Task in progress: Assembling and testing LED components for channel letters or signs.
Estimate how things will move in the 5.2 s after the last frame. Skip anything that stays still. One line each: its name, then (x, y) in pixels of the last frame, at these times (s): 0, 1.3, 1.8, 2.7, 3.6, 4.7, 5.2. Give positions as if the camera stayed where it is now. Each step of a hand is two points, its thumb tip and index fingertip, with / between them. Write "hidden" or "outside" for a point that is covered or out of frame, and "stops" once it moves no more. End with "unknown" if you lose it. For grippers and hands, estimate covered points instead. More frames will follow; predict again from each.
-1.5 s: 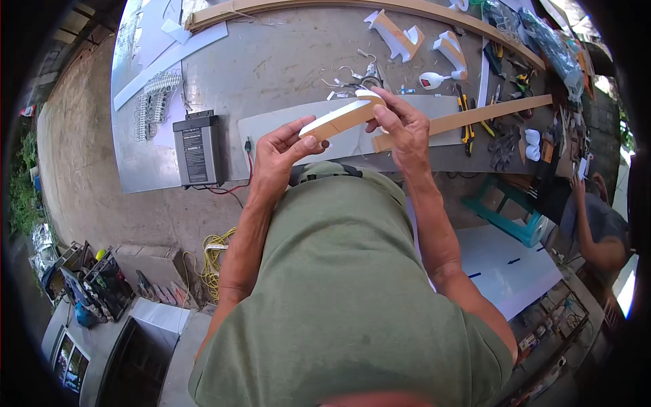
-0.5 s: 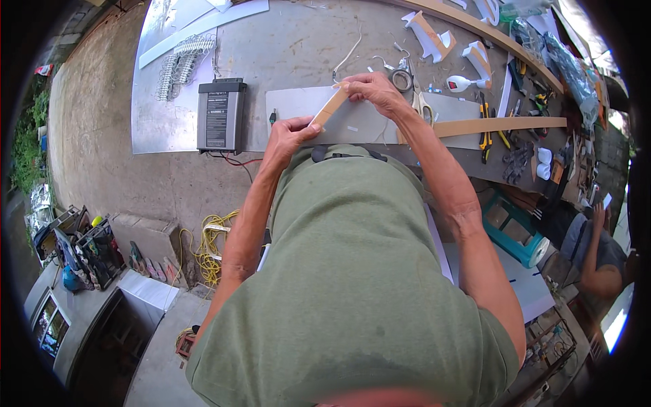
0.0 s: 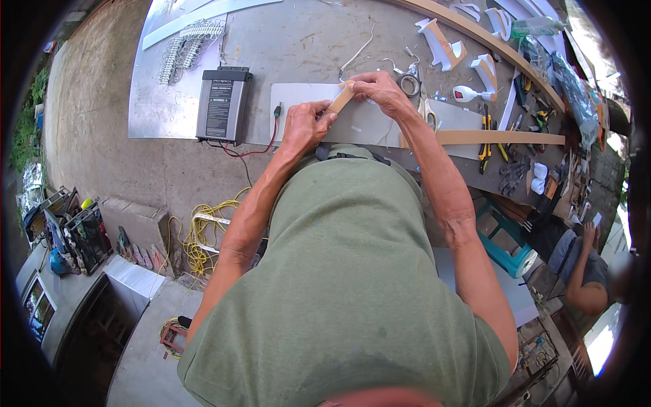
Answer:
LED letter base with white wire: (351, 59) (351, 59) (351, 59) (351, 59) (357, 64) (370, 61) (376, 73)
left hand: (333, 116)/(328, 104) (337, 120)/(329, 108) (338, 121)/(334, 111) (337, 129)/(336, 110) (334, 66)/(332, 60) (362, 52)/(366, 56) (375, 75)/(375, 77)
right hand: (350, 86)/(347, 84) (383, 91)/(380, 91) (358, 91)/(356, 91) (357, 92)/(361, 89) (364, 40)/(367, 41) (381, 58)/(380, 48) (387, 75)/(382, 68)

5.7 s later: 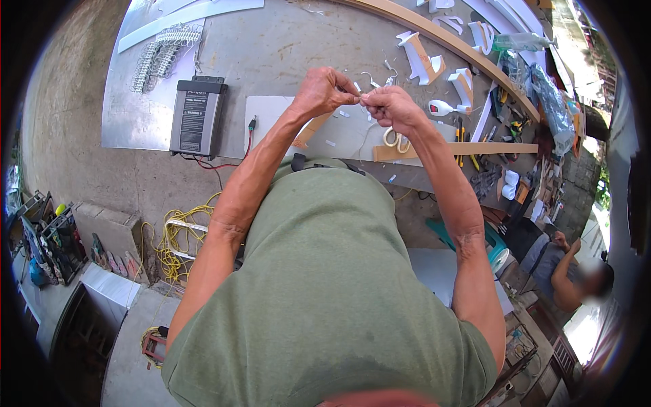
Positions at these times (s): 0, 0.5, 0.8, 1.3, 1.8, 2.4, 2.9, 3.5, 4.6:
LED letter base with white wire: (360, 99) (359, 99) (361, 80) (347, 77) (348, 86) (346, 93) (310, 78) (290, 82) (294, 71)
left hand: (356, 100)/(354, 93) (355, 101)/(352, 97) (351, 88)/(350, 86) (339, 78)/(340, 78) (344, 87)/(345, 87) (346, 93)/(342, 91) (311, 64)/(310, 64) (295, 63)/(298, 59) (254, 123)/(246, 116)
right hand: (362, 93)/(364, 105) (363, 105)/(364, 94) (373, 85)/(375, 78) (347, 99)/(352, 80) (353, 91)/(354, 88) (351, 88)/(351, 96) (317, 82)/(327, 75) (290, 88)/(294, 75) (294, 72)/(291, 69)

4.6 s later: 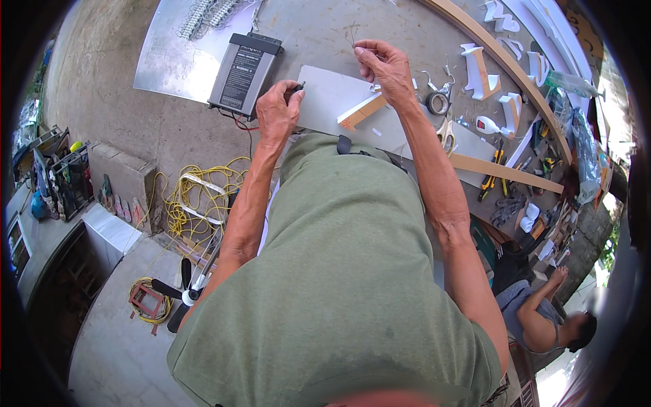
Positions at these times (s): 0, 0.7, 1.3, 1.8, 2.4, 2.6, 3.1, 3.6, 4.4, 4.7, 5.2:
LED letter base with white wire: (358, 51) (340, 76) (338, 77) (339, 81) (335, 83) (331, 82) (331, 82) (325, 84) (321, 89) stops
black power connector with red lead: (296, 90) (298, 82) (302, 85) (304, 86) (309, 89) (310, 89) (312, 89) (309, 88) stops
right hand: (358, 52)/(354, 48) (347, 76)/(348, 76) (346, 80)/(348, 81) (345, 82)/(348, 83) (345, 85)/(343, 83) (339, 85)/(337, 82) (338, 82)/(329, 76) (338, 86)/(325, 83) (331, 92)/(320, 88) (329, 93)/(318, 90) (327, 96)/(317, 90)

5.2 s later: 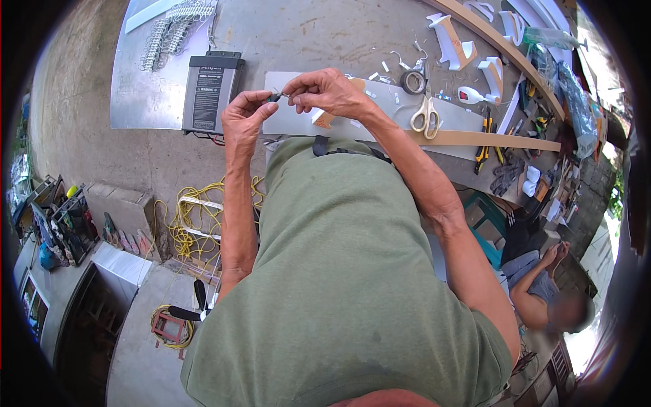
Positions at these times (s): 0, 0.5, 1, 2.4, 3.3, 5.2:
LED letter base with white wire: (285, 96) (284, 96) (285, 99) (301, 103) (286, 99) (288, 96)
black power connector with red lead: (275, 98) (276, 98) (272, 100) (266, 95) (256, 93) (278, 100)
left hand: (274, 106)/(269, 94) (275, 106)/(270, 95) (273, 107)/(267, 96) (263, 99)/(259, 91) (256, 95)/(253, 89) (277, 107)/(272, 98)
right hand: (296, 99)/(285, 95) (299, 102)/(281, 94) (290, 104)/(281, 97) (270, 80)/(279, 101) (260, 70)/(266, 94) (291, 97)/(294, 98)

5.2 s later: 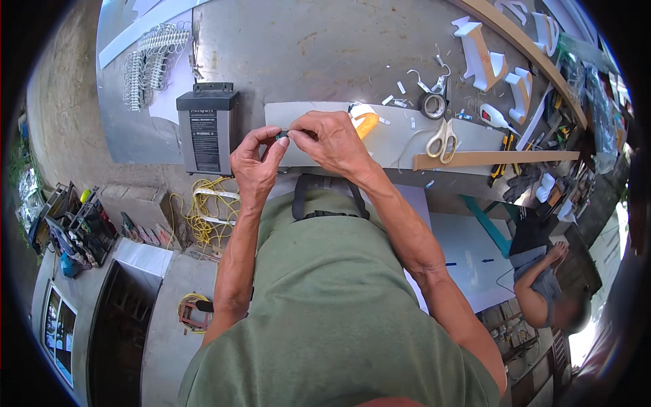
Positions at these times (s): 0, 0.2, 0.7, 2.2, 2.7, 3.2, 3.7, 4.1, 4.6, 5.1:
narrow white letter shell with tan sides: (363, 122) (363, 122) (363, 122) (302, 109) (291, 117) (294, 108) (328, 102) (336, 104) (333, 111) (337, 134)
LED letter base with white wire: (292, 132) (296, 133) (328, 122) (344, 127) (330, 130) (350, 127) (333, 142) (337, 142) (345, 132) (342, 134)
black power connector with red lead: (282, 134) (289, 136) (290, 117) (267, 100) stops
left hand: (282, 140)/(276, 129) (290, 142)/(284, 131) (291, 125)/(282, 115) (311, 127)/(302, 101) (276, 121)/(299, 97) (282, 106)/(306, 97) (310, 109)/(334, 101) (327, 116)/(341, 108) (337, 124)/(314, 79) (352, 130)/(333, 95)
right hand: (295, 134)/(299, 132) (301, 136)/(302, 133) (316, 110)/(318, 104) (369, 120)/(366, 103) (346, 131)/(341, 121) (372, 126)/(362, 115) (360, 136)/(335, 125) (362, 133)/(345, 119) (370, 124)/(349, 109) (364, 124)/(355, 117)

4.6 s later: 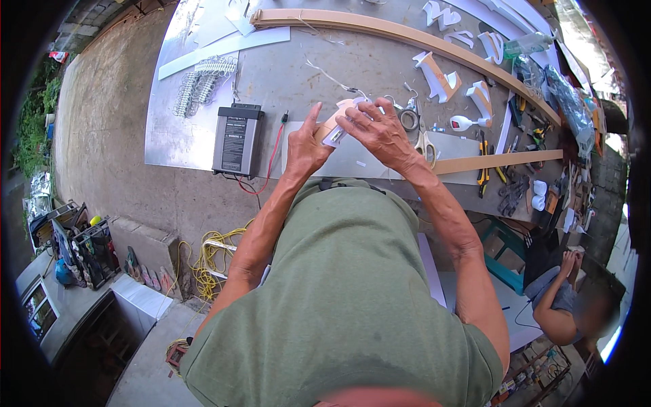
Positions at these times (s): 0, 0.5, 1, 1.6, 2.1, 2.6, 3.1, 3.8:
narrow white letter shell with tan sides: (332, 122) (335, 138) (391, 47) (399, 7) outside stops
LED letter base with white wire: (340, 131) (339, 137) (393, 45) (400, 3) outside stops
white M-shaped letter shell: (440, 15) (440, 15) (440, 15) (440, 15) (440, 15) (441, 19) (442, 19) (389, 46)
left hand: (336, 140)/(319, 104) (347, 142)/(331, 110) (329, 106)/(325, 91) (323, 86)/(321, 79) (320, 83)/(319, 77) unknown
right hand: (359, 130)/(342, 116) (355, 132)/(347, 126) (404, 48)/(395, 41) (407, 1)/outside (431, 0)/outside (438, 27)/(456, 22) (442, 26)/(451, 27) (397, 59)/(405, 50)

